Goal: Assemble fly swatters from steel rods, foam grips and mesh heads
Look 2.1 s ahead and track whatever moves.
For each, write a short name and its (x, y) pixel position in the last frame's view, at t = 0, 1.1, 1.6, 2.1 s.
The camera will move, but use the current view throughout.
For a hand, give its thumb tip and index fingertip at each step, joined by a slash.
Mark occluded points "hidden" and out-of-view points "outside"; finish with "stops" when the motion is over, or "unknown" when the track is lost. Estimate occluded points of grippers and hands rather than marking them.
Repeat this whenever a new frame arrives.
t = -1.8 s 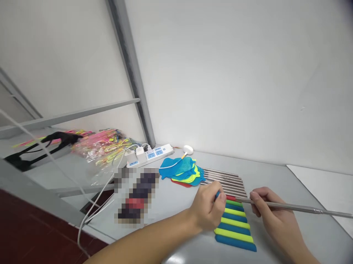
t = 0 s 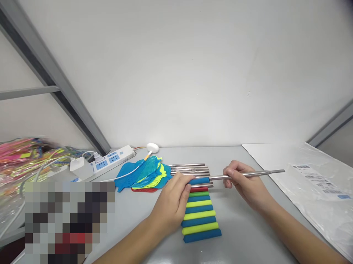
telescopic steel rod: (245, 175) (192, 162) (190, 160) hidden
blue foam grip: (197, 181) (216, 218) (212, 204) (211, 208)
left hand: (189, 188)/(197, 181) (215, 231)/(207, 209) (211, 217)/(203, 195) (213, 220)/(211, 207)
right hand: (227, 169)/(230, 179) (189, 161)/(183, 162) (187, 158)/(181, 161) unknown

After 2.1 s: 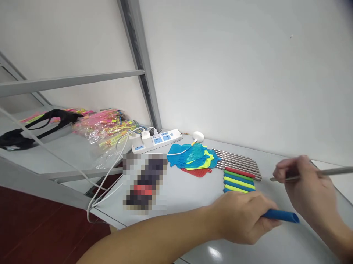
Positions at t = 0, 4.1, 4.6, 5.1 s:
blue foam grip: (278, 215) hidden hidden (206, 195)
left hand: (284, 229)/(275, 214) (185, 168)/(180, 173) (190, 173)/(184, 177) (208, 200)/(202, 197)

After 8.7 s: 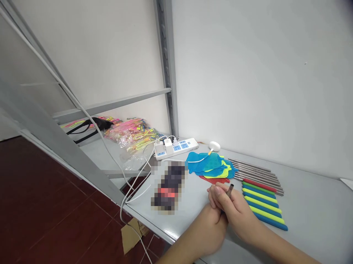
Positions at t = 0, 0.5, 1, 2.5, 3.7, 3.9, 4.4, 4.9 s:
telescopic steel rod: (229, 192) (229, 193) (251, 195) (267, 215) (203, 179) (205, 181) (230, 170) (246, 149)
blue foam grip: (224, 210) (226, 209) (228, 209) (220, 200) (210, 208) (211, 211) hidden hidden
blue mesh swatter head: (208, 162) (208, 162) (208, 162) (208, 162) (210, 165) (212, 166) (278, 178) hidden
left hand: (230, 208)/(233, 190) (233, 207)/(241, 202) (238, 205)/(238, 210) (234, 204)/(234, 204) (203, 188)/(201, 176) (206, 189)/(203, 177) (231, 178)/(232, 174) (252, 153)/(245, 160)
right hand: (214, 188)/(219, 207) (213, 190)/(214, 196) (252, 199)/(244, 195) (305, 230)/(312, 248) (215, 179)/(210, 165) (222, 175)/(217, 171) (294, 186)/(298, 182) unknown

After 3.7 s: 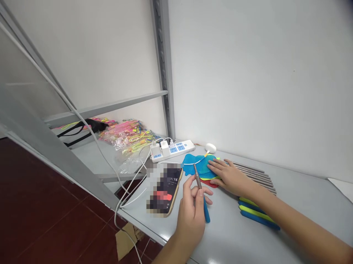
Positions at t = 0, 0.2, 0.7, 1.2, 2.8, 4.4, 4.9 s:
telescopic steel rod: (199, 182) (201, 184) (225, 173) (241, 151) hidden (292, 208) (295, 209)
blue foam grip: (206, 210) (207, 213) hidden hidden hidden outside hidden
blue mesh swatter head: (206, 167) (208, 168) (271, 180) hidden (346, 209) (322, 187) (331, 182)
yellow mesh swatter head: hidden hidden (211, 162) (211, 162) (220, 185) (215, 180) (215, 180)
left hand: (199, 191)/(197, 179) (202, 191)/(199, 179) (226, 181)/(227, 177) (246, 155)/(240, 163) (222, 164)/(218, 167) (298, 212)/(299, 214) (301, 213)/(298, 206)
right hand: (211, 181)/(206, 167) (218, 177)/(213, 173) (286, 187)/(288, 183) unknown

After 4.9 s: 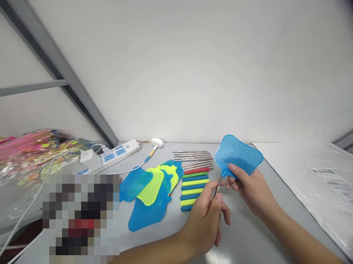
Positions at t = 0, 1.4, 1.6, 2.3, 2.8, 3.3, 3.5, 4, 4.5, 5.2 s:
telescopic steel rod: (218, 189) (214, 185) (214, 184) (225, 189) (217, 191) (217, 187) (221, 179) (230, 181) (247, 184) (247, 183)
blue foam grip: hidden (184, 230) (184, 229) (195, 235) (186, 244) (168, 228) (156, 219) hidden hidden hidden
blue mesh swatter head: (238, 155) (239, 155) (237, 157) (255, 156) (246, 160) (258, 161) (285, 148) (299, 150) outside outside
left hand: (219, 193)/(222, 184) (219, 182)/(224, 196) (218, 182)/(223, 196) (233, 185)/(236, 198) (224, 193)/(226, 206) (221, 190)/(210, 207) (212, 188)/(199, 206) (206, 192)/(202, 197) (212, 186)/(200, 192) (209, 188)/(200, 191)
right hand: (230, 165)/(234, 177) (227, 168)/(234, 189) (220, 172)/(231, 187) (228, 170)/(237, 185) (221, 175)/(235, 191) (224, 168)/(236, 181) (244, 153)/(259, 169) (211, 181)/(217, 195) (218, 177)/(234, 194) (211, 178)/(215, 196)

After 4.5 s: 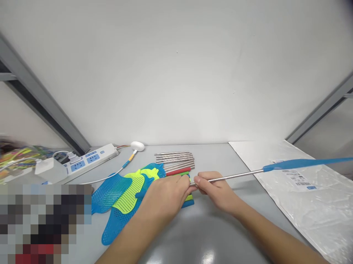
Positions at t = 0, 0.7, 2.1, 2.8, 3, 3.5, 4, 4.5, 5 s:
telescopic steel rod: (221, 179) (221, 179) (228, 171) (228, 171) (228, 169) (215, 172) (202, 166) (196, 160) (208, 167)
blue foam grip: hidden hidden (123, 192) (71, 168) (77, 168) (78, 182) (53, 178) (49, 173) (75, 170)
blue mesh swatter head: (306, 163) (306, 159) (319, 156) (323, 171) (324, 175) (321, 171) (306, 164) (302, 153) (307, 167)
left hand: (191, 185)/(181, 193) (189, 188)/(181, 192) (185, 181)/(174, 186) (122, 154)/(120, 166) (128, 155)/(124, 170) (173, 171)/(164, 181) (150, 161)/(144, 174) (160, 163)/(159, 161) (165, 168)/(169, 167)
right hand: (196, 176)/(210, 190) (190, 178)/(195, 194) (207, 165)/(220, 180) (213, 160)/(225, 177) (215, 158)/(226, 174) (205, 162)/(216, 179) (215, 155)/(227, 172) (223, 149)/(224, 163) (209, 161)/(214, 171)

